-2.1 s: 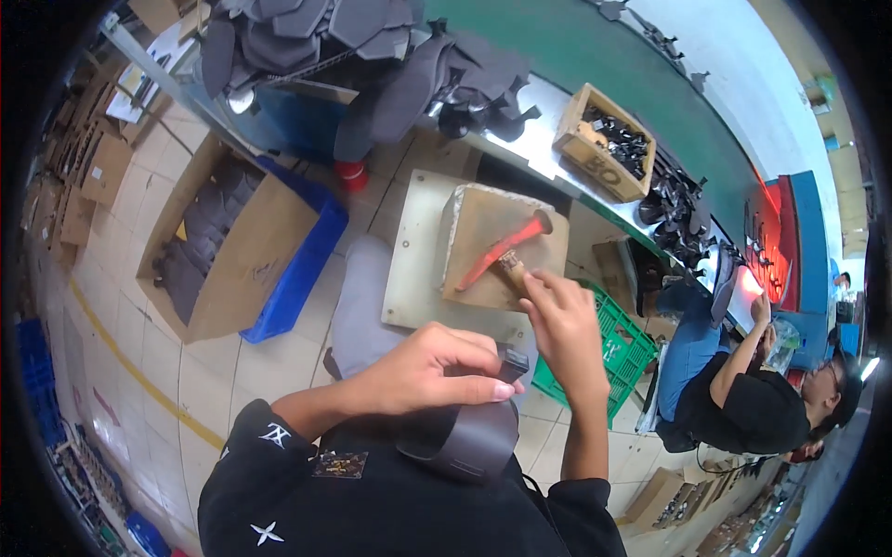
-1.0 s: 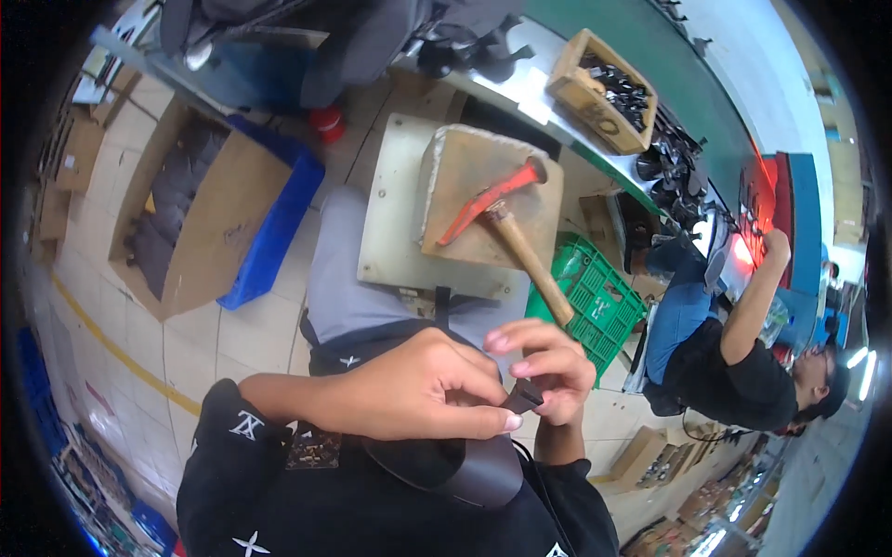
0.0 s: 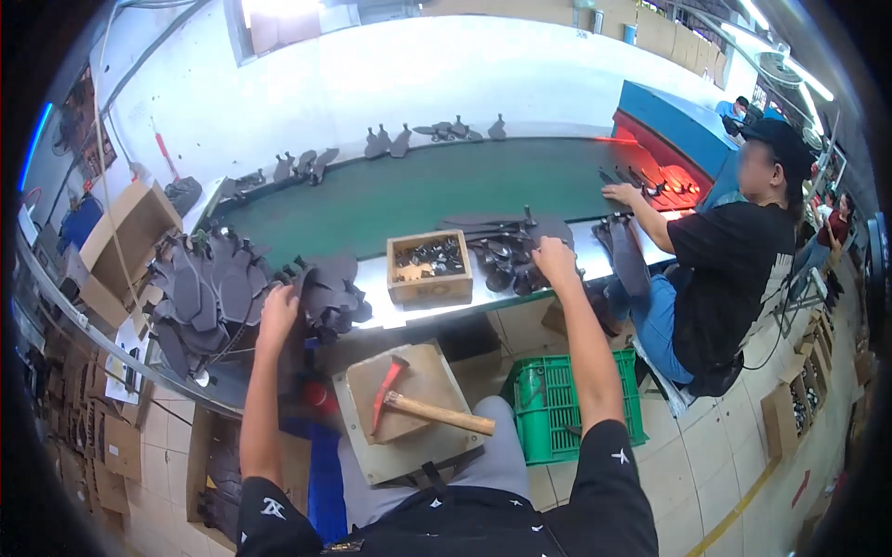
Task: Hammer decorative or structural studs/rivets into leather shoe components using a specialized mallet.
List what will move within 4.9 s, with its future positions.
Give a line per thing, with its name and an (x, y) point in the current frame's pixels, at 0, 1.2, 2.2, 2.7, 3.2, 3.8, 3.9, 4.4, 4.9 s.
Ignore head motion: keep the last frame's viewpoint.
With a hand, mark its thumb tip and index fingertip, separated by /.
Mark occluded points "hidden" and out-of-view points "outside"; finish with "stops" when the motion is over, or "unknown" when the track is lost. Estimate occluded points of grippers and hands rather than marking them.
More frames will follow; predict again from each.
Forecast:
red-headed hammer with wooden handle: (415, 408) (566, 434) (538, 364) (520, 388) (455, 360) (453, 354) (451, 352) (415, 333) (396, 354)
dark gray heeled shoe sole: (552, 237) (414, 442) (414, 442) (414, 442) (413, 432) (379, 443) (379, 443) (414, 430) (410, 428)
small black heel tip stud: hidden hidden (459, 336) (438, 418) (418, 399) (403, 386) (406, 389) (392, 363) hidden
left hand: (293, 298)/(291, 286) (415, 336)/(398, 310) (437, 355)/(445, 345) (385, 407)/(367, 381) (383, 387)/(375, 377) (396, 402)/(384, 388) (396, 401)/(383, 390) (400, 377)/(393, 362) (391, 377)/(387, 362)
right hand: (531, 250)/(541, 242) (545, 455)/(545, 444) (497, 383)/(492, 359) (440, 429)/(453, 416) (426, 395)/(424, 393) (415, 383)/(412, 376) (416, 390)/(412, 384) (395, 360)/(396, 352) (387, 371)/(386, 357)

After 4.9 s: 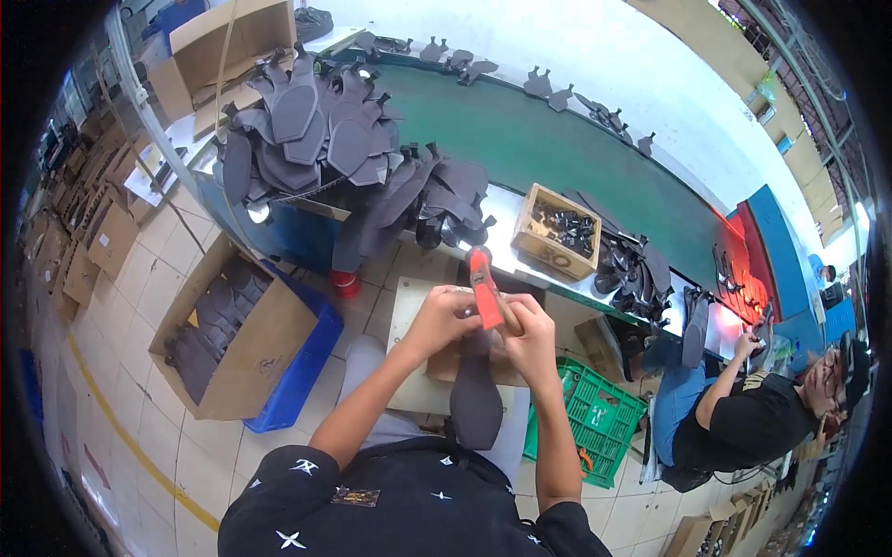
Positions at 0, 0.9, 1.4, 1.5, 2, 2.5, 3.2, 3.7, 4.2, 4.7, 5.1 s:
red-headed hammer with wooden handle: (499, 302) (535, 345) (553, 360) (530, 348) (491, 376) (491, 380) (491, 380) (491, 380) (490, 388) (588, 467) (584, 454)
dark gray heeled shoe sole: (475, 383) (472, 387) (473, 390) (469, 389) (481, 485) (518, 440) (500, 206) stops
dark gray heeled shoe sole: hidden hidden hidden hidden hidden hidden (631, 248) (618, 235) (451, 368) (479, 361) (479, 361)
left hand: (483, 323)/(487, 305) (480, 337)/(474, 283) (478, 339)/(480, 308) (470, 330)/(475, 310) (508, 447)/(490, 454) (508, 451)/(527, 424) (474, 240)/(471, 223) (525, 256)/(525, 194) (481, 330)/(478, 288) (551, 251)/(547, 237) (552, 235)/(550, 234)
right hand: (492, 318)/(500, 305) (529, 378)/(549, 343) (533, 385)/(553, 353) (526, 380)/(537, 356) (499, 406)/(500, 376) (628, 377)/(615, 364) (652, 246)/(654, 246) (655, 194)/(656, 174) (509, 410)/(526, 370) (561, 463)/(556, 466) (556, 452)/(550, 453)

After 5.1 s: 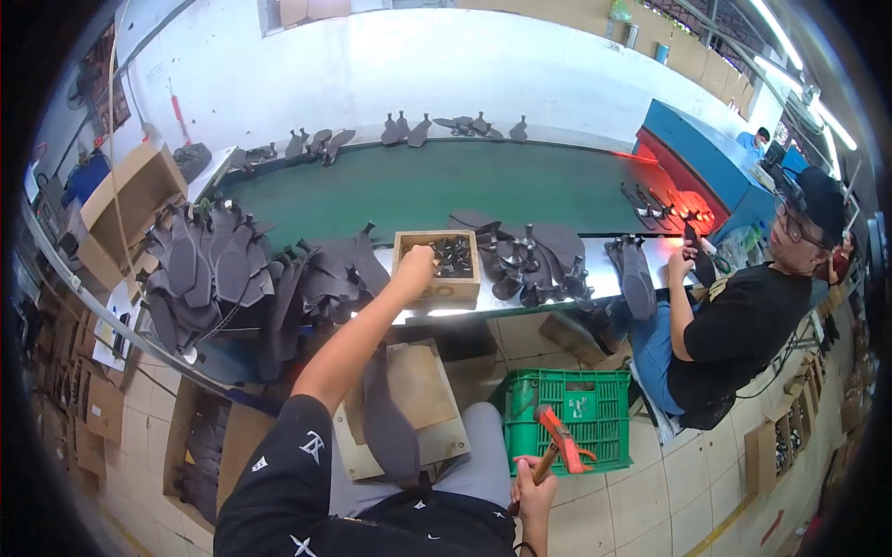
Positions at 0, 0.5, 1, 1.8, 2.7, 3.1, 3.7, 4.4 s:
red-headed hammer with wooden handle: (552, 451) (547, 404) (485, 393) (405, 335) (401, 368) (397, 380) (413, 378) (367, 415)
dark gray heeled shoe sole: (386, 419) (386, 419) (386, 419) (398, 425) (418, 435) (419, 437) (429, 438) (433, 554)
small black heel tip stud: hidden (424, 248) (406, 406) (381, 354) (381, 368) hidden hidden (407, 487)
left hand: (429, 265)/(428, 266) (427, 263)/(420, 237) (397, 424)/(358, 361) (379, 365)/(370, 343) (385, 379)/(384, 366) (385, 384)/(381, 364) (388, 390)/(383, 368) (404, 510)/(383, 520)
right hand: (521, 462)/(517, 464) (513, 407)/(507, 400) (417, 424)/(422, 391) (388, 363)/(386, 355) (407, 403)/(406, 376) (408, 417)/(407, 383) (421, 402)/(414, 372) (405, 491)/(395, 473)

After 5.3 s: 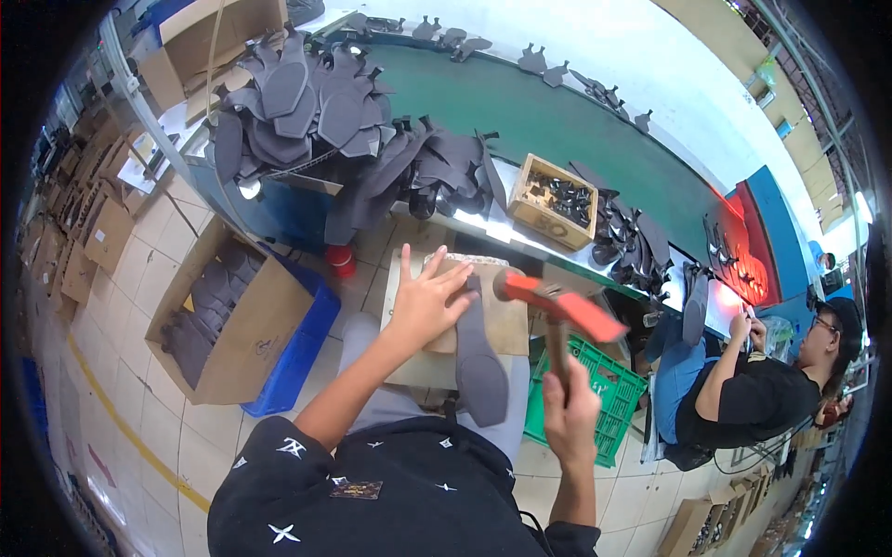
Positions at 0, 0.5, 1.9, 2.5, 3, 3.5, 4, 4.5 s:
red-headed hammer with wooden handle: (557, 334) (641, 322) (518, 344) (518, 344) (575, 426) (577, 431) (638, 388) (612, 396)
dark gray heeled shoe sole: (478, 358) (488, 345) (598, 398) stops
dark gray heeled shoe sole: hidden hidden (665, 249) (525, 311) (486, 309) (492, 317) stops
small black heel tip stud: hidden hidden hidden hidden hidden hidden (602, 372) (567, 389)
left hand: (474, 302)/(470, 271) (474, 307)/(475, 293) (449, 313)/(446, 287) (514, 323)/(526, 268) (492, 300)/(470, 246) (532, 183)/(529, 181) (585, 374)/(587, 367) (551, 391)/(564, 370)
right hand: (552, 378)/(565, 355) (588, 343)/(590, 326) (666, 250)/(677, 261) (573, 341)/(589, 282) (546, 434)/(556, 424) (565, 419)/(556, 421) (602, 382)/(599, 350) (549, 401)/(567, 382)

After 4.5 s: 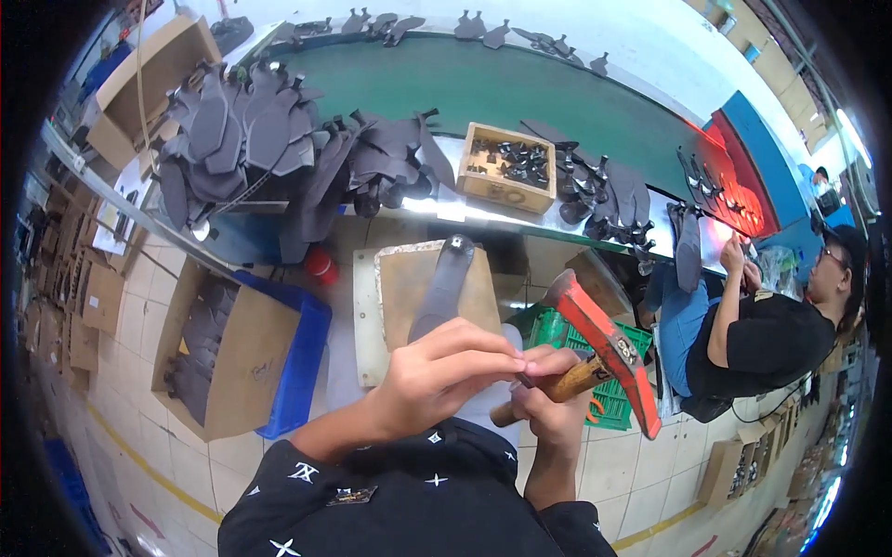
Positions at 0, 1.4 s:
red-headed hammer with wooden handle: (583, 376) (504, 249)
dark gray heeled shoe sole: (438, 306) (449, 341)
small black heel tip stud: (525, 377) (463, 258)
left hand: (506, 382)/(513, 359) (441, 274)/(431, 260)
right hand: (510, 392)/(527, 368) (468, 263)/(477, 253)

